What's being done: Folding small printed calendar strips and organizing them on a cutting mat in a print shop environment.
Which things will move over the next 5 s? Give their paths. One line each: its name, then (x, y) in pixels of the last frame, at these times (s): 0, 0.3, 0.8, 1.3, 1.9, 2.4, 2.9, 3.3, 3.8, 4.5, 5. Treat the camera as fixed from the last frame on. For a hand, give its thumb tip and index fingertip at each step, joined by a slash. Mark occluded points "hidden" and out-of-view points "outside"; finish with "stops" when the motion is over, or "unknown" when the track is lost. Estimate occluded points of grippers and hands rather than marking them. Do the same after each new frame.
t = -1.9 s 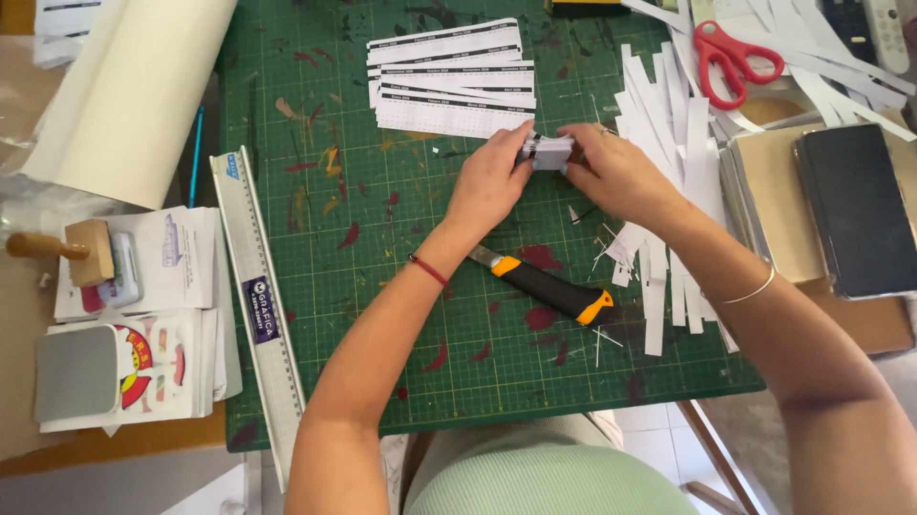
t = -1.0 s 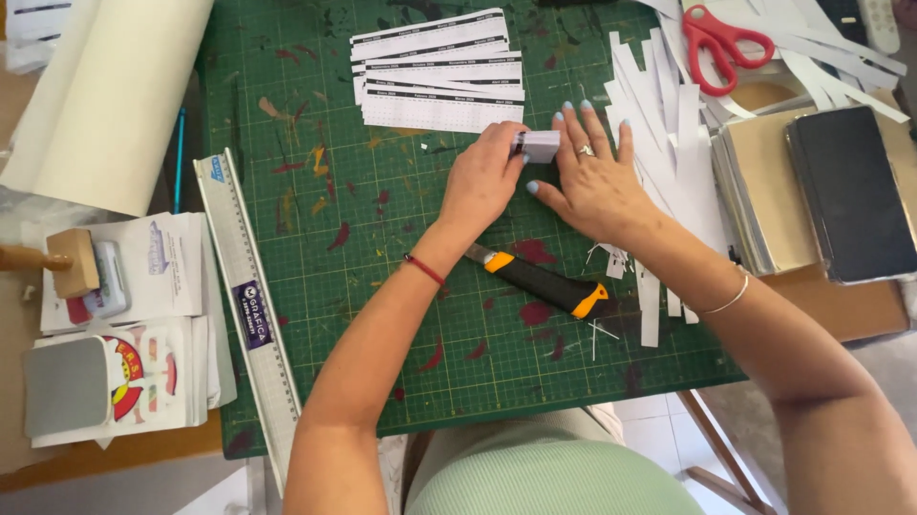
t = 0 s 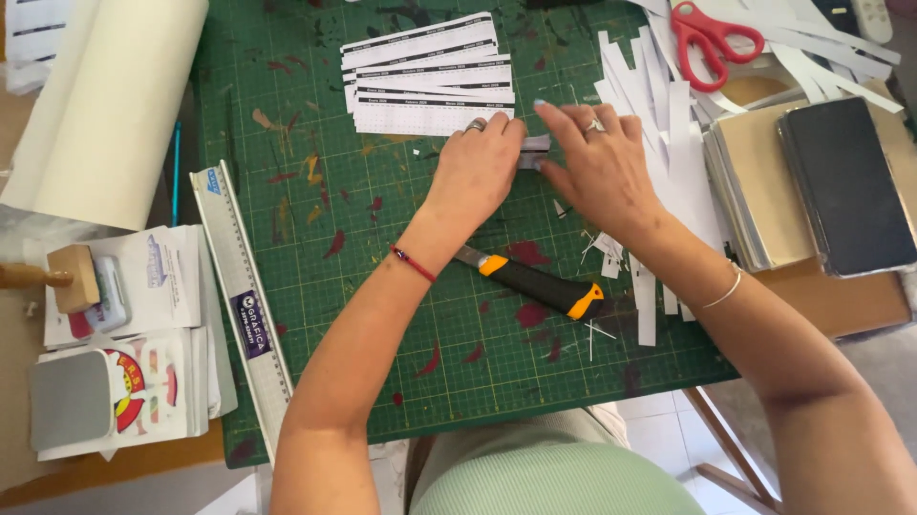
small stack of cut calendar cards: (533, 150) (528, 153) (532, 151) (529, 142) (568, 40) (564, 30) stops
pile of white paper offcuts: (671, 164) (671, 164) (671, 164) (671, 164) (671, 164) (671, 164) (671, 164) (668, 198) (672, 162) stops
left hand: (510, 150)/(513, 136) (510, 152)/(512, 136) (509, 153)/(514, 137) (514, 153)/(513, 142) (530, 127)/(528, 109) (499, 208)/(515, 189) (555, 269)/(558, 226) (656, 281)/(632, 215) (467, 237)/(452, 187) (417, 148)/(412, 115) (425, 123)/(419, 76)
right hand: (543, 164)/(543, 115) (545, 168)/(534, 128) (521, 193)/(551, 129) (540, 172)/(546, 127) (585, 21)/(580, 29) (576, 1)/(570, 6) outside (593, 178)/(602, 127) (535, 138)/(526, 89) (504, 117)/(504, 68) (503, 125)/(500, 64)

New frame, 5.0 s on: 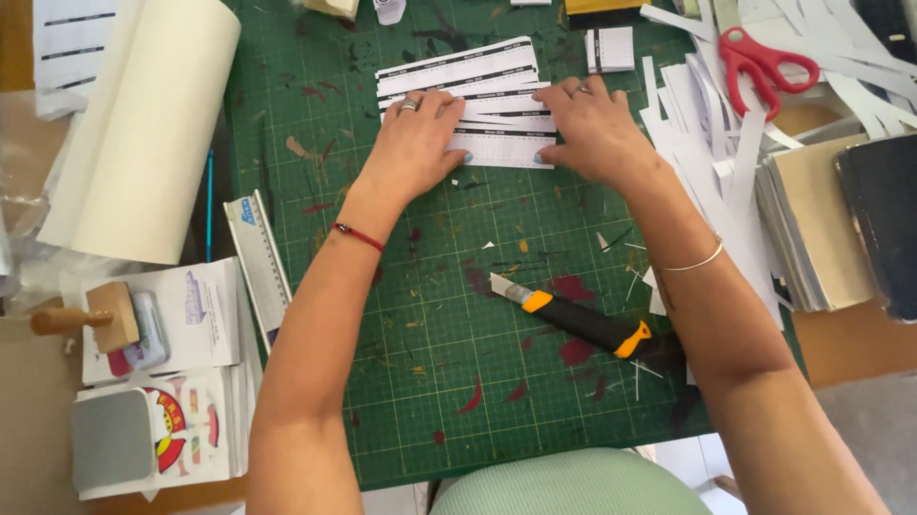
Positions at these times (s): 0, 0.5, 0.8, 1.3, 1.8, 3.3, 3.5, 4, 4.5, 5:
bunch of long printed calendar strips: (483, 145) (480, 146) (480, 146) (472, 161) (470, 211) (474, 209) (476, 208) (476, 211) (471, 214) (485, 216)
left hand: (462, 153)/(458, 107) (463, 153)/(458, 112) (462, 152)/(458, 110) (445, 166)/(453, 156) (450, 212)/(459, 205) (460, 213)/(463, 201) (463, 214)/(462, 206) (459, 210)/(461, 212) (451, 210)/(455, 213) (481, 215)/(472, 222)
right hand: (543, 156)/(541, 94) (542, 158)/(543, 98) (541, 159)/(542, 111) (543, 157)/(545, 152) (567, 210)/(566, 154) (538, 237)/(551, 177) (537, 236)/(549, 179) (545, 195)/(532, 159) (552, 190)/(536, 194) (542, 201)/(536, 199)

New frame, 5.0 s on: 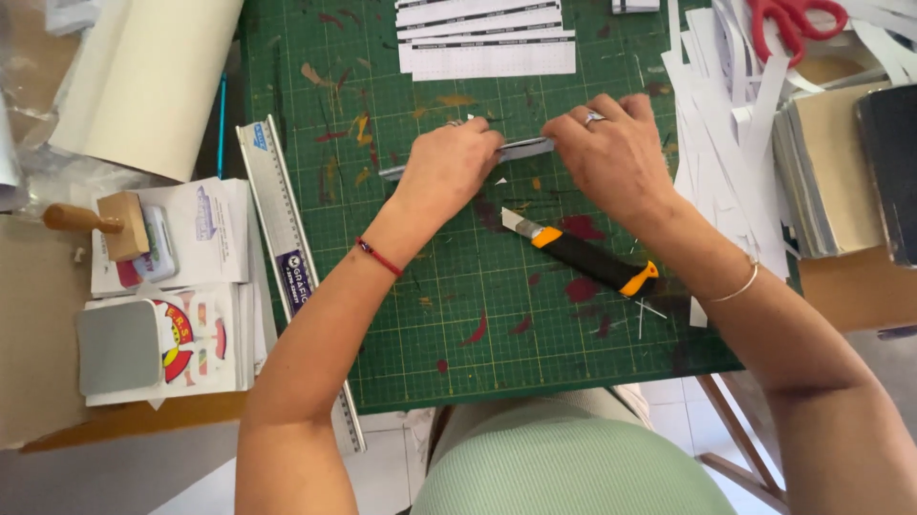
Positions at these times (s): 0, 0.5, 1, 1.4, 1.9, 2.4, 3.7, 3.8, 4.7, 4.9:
bunch of long printed calendar strips: (502, 150) (505, 150) (504, 153) (479, 170) (471, 185) (465, 186) (414, 196) (409, 200) (390, 216) (388, 217)
metal ruler with purple label: (294, 282) (294, 282) (294, 282) (294, 282) (294, 282) (294, 282) (366, 243) (380, 234) (409, 220) (408, 221)
left hand: (497, 152)/(487, 160) (502, 148)/(490, 153) (495, 149)/(489, 157) (490, 163)/(471, 169) (443, 174)/(440, 182) (366, 182)/(364, 193) (415, 319)/(370, 293) (429, 310)/(385, 284) (464, 292)/(416, 258) (463, 294)/(412, 254)
right hand: (560, 135)/(554, 132) (563, 151)/(550, 134) (559, 147)/(554, 130) (551, 150)/(554, 152) (560, 160)/(557, 172) (555, 159)/(557, 169) (490, 156)/(500, 172) (484, 161)/(492, 174) (465, 167)/(471, 184) (462, 166)/(468, 181)

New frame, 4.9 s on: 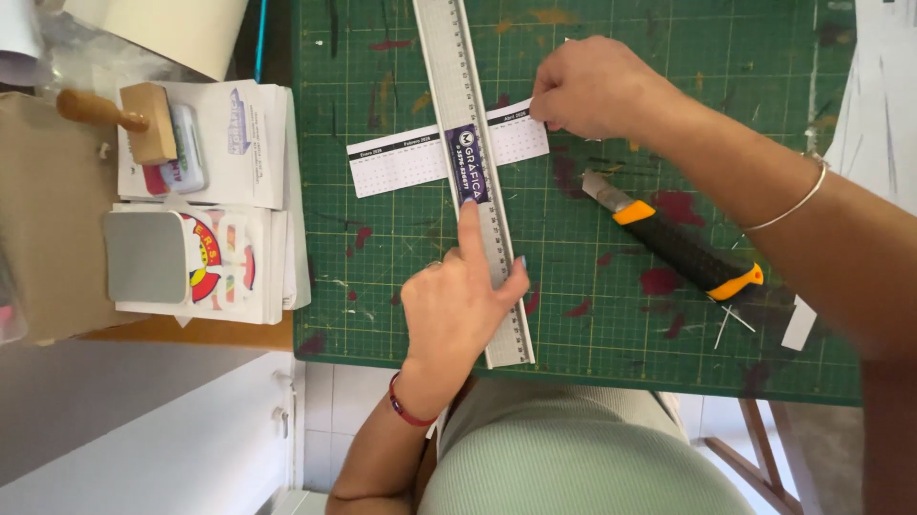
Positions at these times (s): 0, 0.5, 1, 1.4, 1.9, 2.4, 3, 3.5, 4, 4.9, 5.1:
left hand: (515, 259)/(466, 204) (523, 260)/(476, 205) (522, 260)/(476, 205) (518, 262)/(476, 208) (519, 262)/(477, 208) (521, 264)/(476, 208) (369, 189)/(350, 130) (381, 193)/(377, 141) (411, 177)/(420, 144) (436, 180)/(444, 141) (442, 182)/(446, 142)

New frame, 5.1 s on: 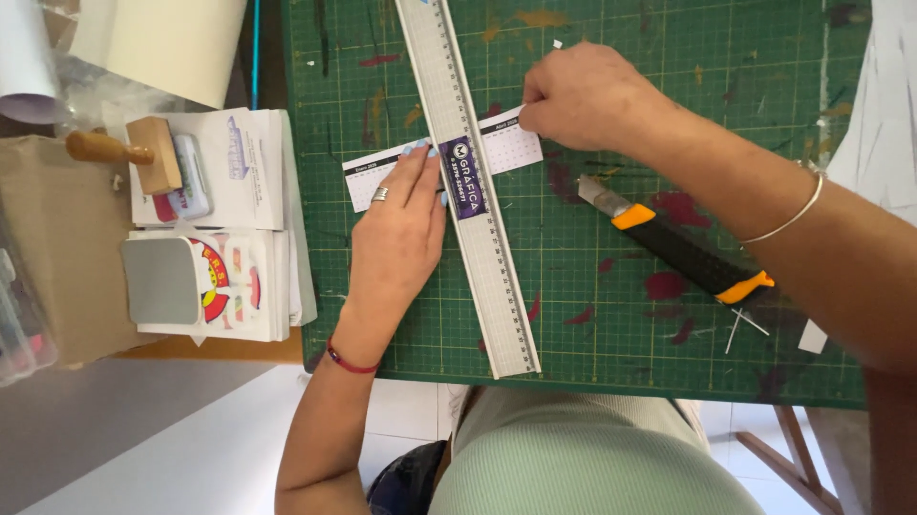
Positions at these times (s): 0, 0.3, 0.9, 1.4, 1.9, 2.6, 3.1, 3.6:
left hand: (436, 195)/(437, 157) (444, 199)/(436, 157) (445, 199)/(436, 158) (451, 199)/(435, 158) stops
right hand: (530, 113)/(540, 123) (529, 113)/(538, 121) (528, 112)/(538, 121) (529, 113)/(540, 121) (529, 113)/(540, 122) (590, 157)/(570, 141) (619, 144)/(556, 131) (612, 149)/(549, 135)

